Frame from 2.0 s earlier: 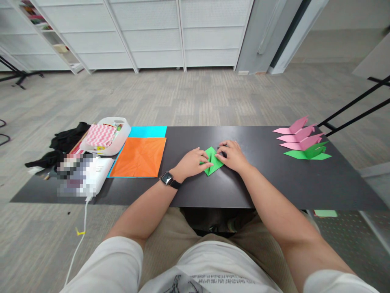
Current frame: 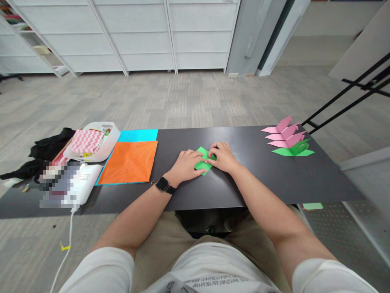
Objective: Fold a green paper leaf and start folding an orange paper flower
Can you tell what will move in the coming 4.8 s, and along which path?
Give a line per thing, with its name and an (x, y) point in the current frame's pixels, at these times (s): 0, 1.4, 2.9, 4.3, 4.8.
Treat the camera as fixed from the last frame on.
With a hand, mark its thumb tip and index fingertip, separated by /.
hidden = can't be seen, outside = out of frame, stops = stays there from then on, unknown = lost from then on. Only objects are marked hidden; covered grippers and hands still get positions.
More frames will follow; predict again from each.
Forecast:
left hand: (204, 171)/(205, 163) (203, 174)/(207, 170) (204, 170)/(203, 164) (191, 159)/(195, 158) (194, 161)/(196, 160)
right hand: (206, 161)/(210, 158) (209, 155)/(210, 151) (208, 158)/(207, 147) (211, 156)/(207, 155) (210, 159)/(205, 159)

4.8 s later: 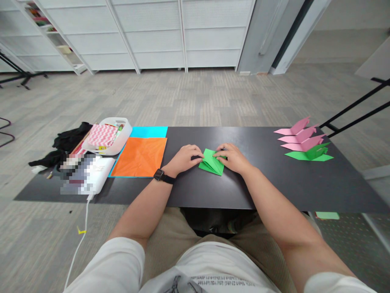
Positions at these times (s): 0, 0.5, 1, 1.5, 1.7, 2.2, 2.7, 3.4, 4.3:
left hand: (202, 160)/(204, 159) (202, 158)/(201, 159) (201, 158)/(201, 157) (203, 157)/(203, 155) (204, 159)/(203, 156) (206, 164)/(204, 157) (206, 171)/(207, 160) (208, 169)/(207, 158) (203, 157)/(203, 153)

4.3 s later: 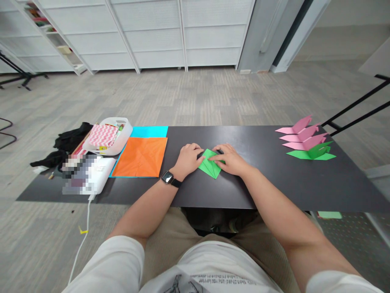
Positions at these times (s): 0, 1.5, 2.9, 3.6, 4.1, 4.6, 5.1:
left hand: (204, 157)/(204, 153) (203, 157)/(206, 157) (210, 163)/(209, 162) (209, 163)/(208, 161) (209, 163)/(208, 162) (207, 162)/(206, 161) (201, 158)/(198, 160)
right hand: (216, 161)/(208, 161) (218, 156)/(215, 156) (214, 161)/(212, 160) (220, 159)/(219, 160) (220, 157)/(219, 158) (214, 161)/(212, 159) (214, 160)/(212, 159)

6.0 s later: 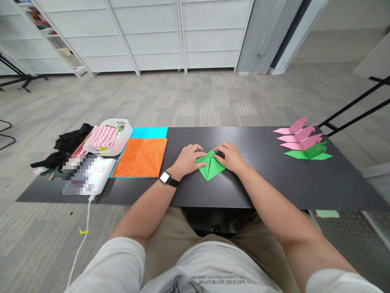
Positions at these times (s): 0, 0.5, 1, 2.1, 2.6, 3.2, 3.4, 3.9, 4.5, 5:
left hand: (206, 165)/(207, 157) (205, 160)/(206, 154) (212, 166)/(207, 153) (206, 168)/(206, 159) (204, 164)/(205, 162) (204, 161)/(204, 162) (204, 159)/(205, 161) (201, 151)/(202, 152) (202, 151)/(203, 153) (201, 156)/(203, 154)

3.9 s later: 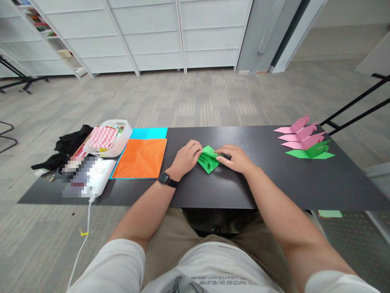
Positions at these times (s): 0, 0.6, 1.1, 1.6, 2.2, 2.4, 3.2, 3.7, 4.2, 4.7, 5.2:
green origami paper: (208, 160) (210, 160) (210, 158) (209, 162) (211, 162) (211, 161) (218, 165) (220, 165) (219, 165) (213, 156) (214, 154)
left hand: (201, 151)/(202, 153) (202, 151)/(204, 153) (202, 156)/(203, 154) (201, 154)/(202, 155) (203, 155)/(204, 152) (202, 153)/(203, 149) (204, 164)/(212, 151) (206, 164)/(212, 159) (207, 169)/(206, 161) (205, 163)/(200, 159) (207, 161)/(202, 162)
right hand: (216, 158)/(213, 155) (215, 159)/(210, 154) (218, 155)/(211, 153) (214, 158)/(209, 152) (217, 155)/(213, 154) (218, 153)/(212, 150) (221, 152)/(214, 148) (219, 151)/(215, 144) (221, 153)/(217, 151) (220, 154)/(220, 153) (223, 152)/(221, 148)

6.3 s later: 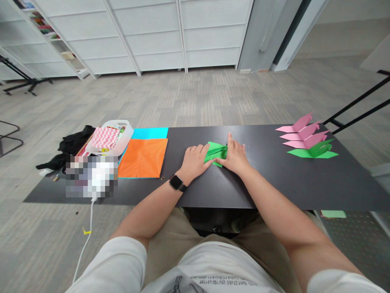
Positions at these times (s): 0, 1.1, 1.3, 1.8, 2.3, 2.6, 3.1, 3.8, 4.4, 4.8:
left hand: (213, 160)/(209, 146) (211, 161)/(209, 147) (211, 161)/(209, 147) (210, 161)/(208, 146) (201, 160)/(201, 148) (197, 159)/(197, 150) (196, 159)/(195, 157) (195, 160)/(193, 158) (195, 159)/(196, 150) (193, 157)/(196, 150)
right hand: (214, 158)/(229, 133) (228, 148)/(244, 132) (235, 144)/(246, 127) (217, 157)/(219, 139) (216, 157)/(217, 145) stops

